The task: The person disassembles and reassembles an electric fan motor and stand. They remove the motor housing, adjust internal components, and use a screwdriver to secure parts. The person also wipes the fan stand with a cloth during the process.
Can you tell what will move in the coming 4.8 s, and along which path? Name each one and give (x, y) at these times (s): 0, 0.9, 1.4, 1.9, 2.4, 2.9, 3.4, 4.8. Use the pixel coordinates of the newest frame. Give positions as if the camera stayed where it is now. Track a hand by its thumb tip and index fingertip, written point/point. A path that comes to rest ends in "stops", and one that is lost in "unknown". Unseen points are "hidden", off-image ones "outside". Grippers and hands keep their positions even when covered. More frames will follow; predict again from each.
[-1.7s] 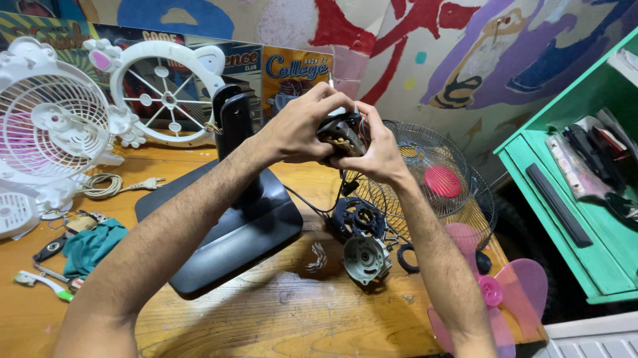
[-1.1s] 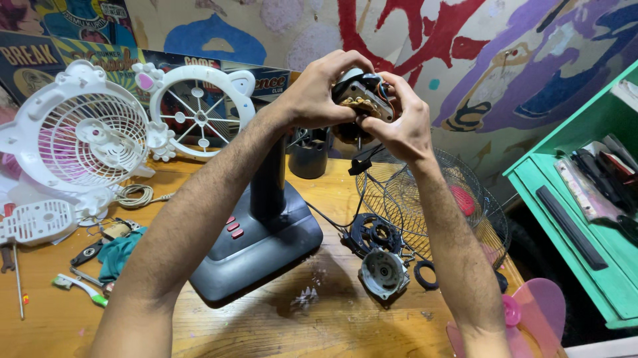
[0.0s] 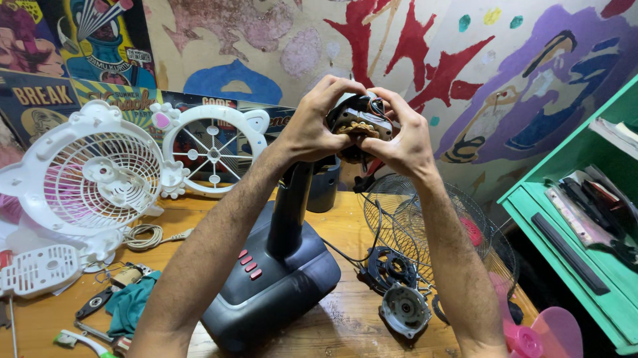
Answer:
electric fan motor with shaft: (361, 121) (330, 73) (304, 32) (295, 53) (297, 31) (309, 6) (325, 11) (268, 54)
black fan stand with red buttons: (281, 247) (262, 219) (248, 187) (251, 197) (244, 184) (250, 173) (269, 176) (279, 195)
left hand: (354, 134)/(362, 92) (321, 86)/(325, 33) (297, 52)/outside (284, 44)/outside (301, 34)/outside (327, 17)/outside (314, 10)/outside (306, 83)/(223, 34)
right hand: (366, 142)/(371, 92) (350, 102)/(364, 42) (334, 125)/(338, 116) (289, 122)/(294, 105) (291, 91)/(299, 68) (297, 71)/(321, 25) (320, 83)/(330, 31) (312, 85)/(276, 33)

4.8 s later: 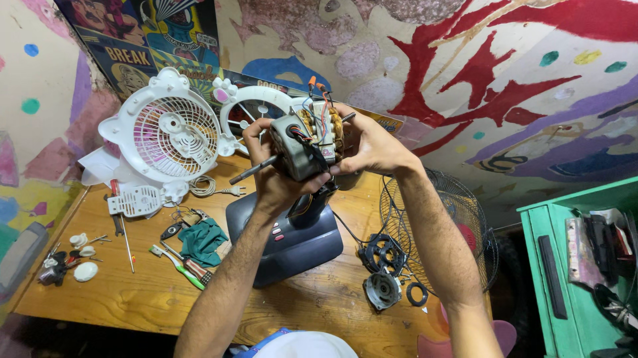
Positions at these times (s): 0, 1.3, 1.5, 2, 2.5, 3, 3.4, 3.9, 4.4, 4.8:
electric fan motor with shaft: (307, 139) (306, 146) (313, 145) (328, 148) (335, 148) (336, 146) (339, 155) (332, 158) stops
black fan stand with red buttons: (299, 221) (295, 227) (297, 227) (301, 228) (304, 227) (311, 229) (314, 229) (316, 232) (316, 236) (316, 238)
left hand: (330, 174)/(275, 124) (330, 175)/(274, 130) (338, 173)/(281, 130) (352, 176)/(297, 130) (365, 178)/(308, 135) (365, 173)/(314, 134) (366, 182)/(315, 142) (358, 186)/(311, 149) (358, 193)/(311, 155) (362, 194)/(316, 152)
right hand: (336, 172)/(321, 105) (329, 187)/(327, 170) (337, 179)/(335, 169) (341, 182)/(336, 177) (344, 187)/(339, 188) (339, 184)/(340, 184) (338, 190)/(338, 190) (342, 191)/(339, 188) stops

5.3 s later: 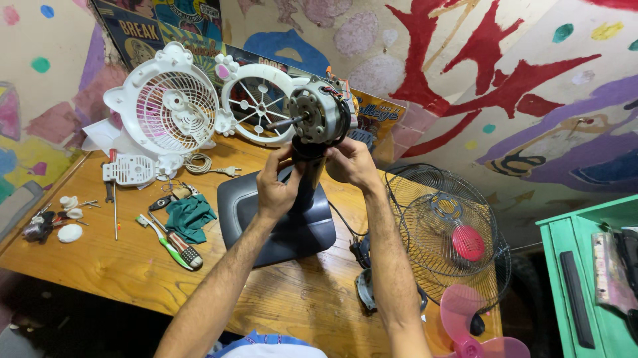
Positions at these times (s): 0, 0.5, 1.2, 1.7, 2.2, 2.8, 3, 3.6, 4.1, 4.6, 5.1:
electric fan motor with shaft: (321, 110) (324, 104) (321, 114) (327, 110) (323, 117) (326, 124) (327, 125) (343, 124) (361, 124) stops
left hand: (301, 163)/(292, 145) (297, 163)/(292, 145) (296, 162)/(294, 152) (301, 162)/(298, 151) (302, 164)/(298, 152) (307, 171)/(301, 159) (311, 196)/(289, 156) (288, 173)/(281, 163) (286, 177)/(286, 172) (293, 175)/(287, 168) (282, 174)/(277, 167)
right hand: (328, 151)/(323, 145) (332, 148)/(327, 136) (336, 146)/(329, 140) (340, 144)/(334, 135) (324, 161)/(321, 147) (330, 164)/(326, 151) (328, 164)/(326, 152) (340, 162)/(338, 152) (345, 162)/(345, 155) stops

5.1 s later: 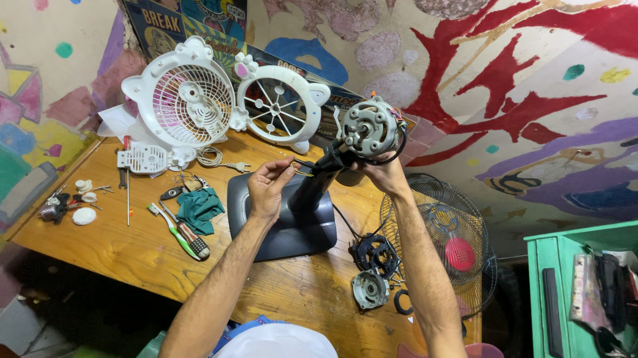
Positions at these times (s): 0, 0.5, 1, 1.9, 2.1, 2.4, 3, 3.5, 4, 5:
electric fan motor with shaft: (372, 127) (372, 128) (368, 128) (363, 128) (364, 130) (364, 130) (344, 131) (341, 131) (338, 123) (340, 141)
black fan stand with red buttons: (304, 200) (304, 201) (303, 200) (301, 198) (302, 200) (301, 197) (306, 204) (310, 213) (308, 216) (308, 230)
left hand: (291, 171)/(287, 163) (307, 179)/(302, 175) (312, 178)/(308, 171) (311, 174)/(301, 164) (310, 174)/(303, 164) (313, 174)/(316, 156) (327, 164)/(322, 141) (326, 170)/(321, 146) (320, 169)/(314, 138) (322, 175)/(311, 156)
right hand: (355, 165)/(353, 159) (358, 163)/(354, 157) (356, 161)/(351, 157) (352, 159)/(348, 153) (354, 162)/(350, 156) (353, 162)/(350, 153) (342, 168)/(341, 155) (339, 171)/(339, 159) (337, 165)/(339, 152) (349, 168)/(346, 154)

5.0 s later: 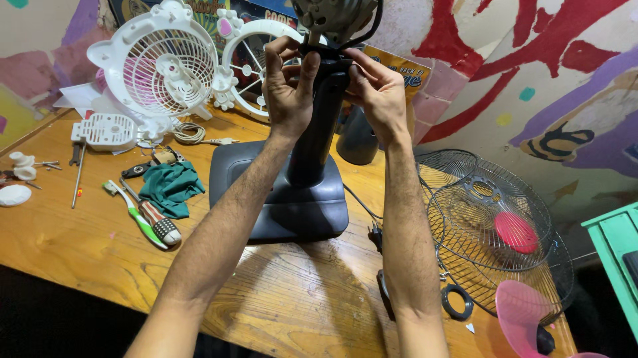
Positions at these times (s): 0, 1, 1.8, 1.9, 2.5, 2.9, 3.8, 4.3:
electric fan motor with shaft: (334, 14) (301, 7) outside outside outside (271, 1) outside outside
black fan stand with red buttons: (305, 169) (307, 165) (297, 164) (298, 162) (304, 164) (303, 160) (310, 127) (324, 125)
left hand: (313, 62)/(297, 46) (305, 66)/(287, 48) (284, 48)/(295, 41) (284, 46)/(295, 43) (313, 61)/(298, 48) (296, 63)/(290, 48) (315, 54)/(309, 24) (373, 110)/(310, 24)
right hand: (353, 68)/(346, 50) (340, 65)/(337, 49) (327, 72)/(331, 62) (325, 75)/(331, 64) (332, 76)/(332, 67) (322, 64)/(312, 65) (312, 46)/(309, 49) (323, 50)/(320, 43)

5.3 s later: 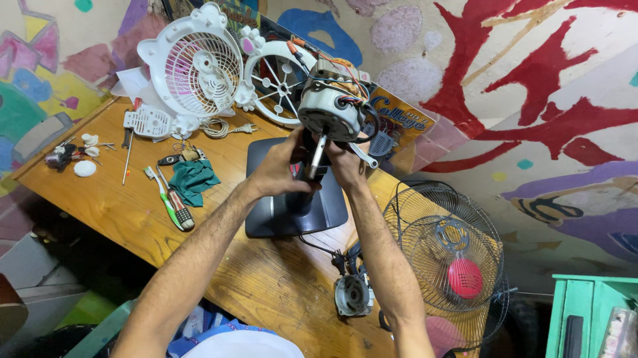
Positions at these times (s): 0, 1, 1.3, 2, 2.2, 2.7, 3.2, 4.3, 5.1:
electric fan motor with shaft: (334, 103) (335, 120) (338, 120) (348, 132) (341, 142) (336, 143) (342, 129) (367, 137) (367, 151)
black fan stand with red buttons: (299, 197) (296, 195) (294, 197) (286, 200) (284, 200) (273, 203) (270, 203) (271, 211) (280, 220)
left hand: (318, 190)/(308, 120) (315, 189)/(310, 132) (317, 185)/(307, 137) (310, 182)/(308, 130) (310, 181)/(304, 130) (302, 178)/(295, 129) (307, 175)/(290, 131) (313, 189)/(288, 148) (310, 197)/(295, 165)
right hand: (318, 137)/(319, 132) (317, 146)/(315, 138) (321, 146)/(318, 139) (317, 157)/(321, 146) (311, 161)/(314, 154) (303, 176)/(314, 162) (311, 167)/(321, 163) (345, 174)/(349, 158) (343, 192)/(350, 173)

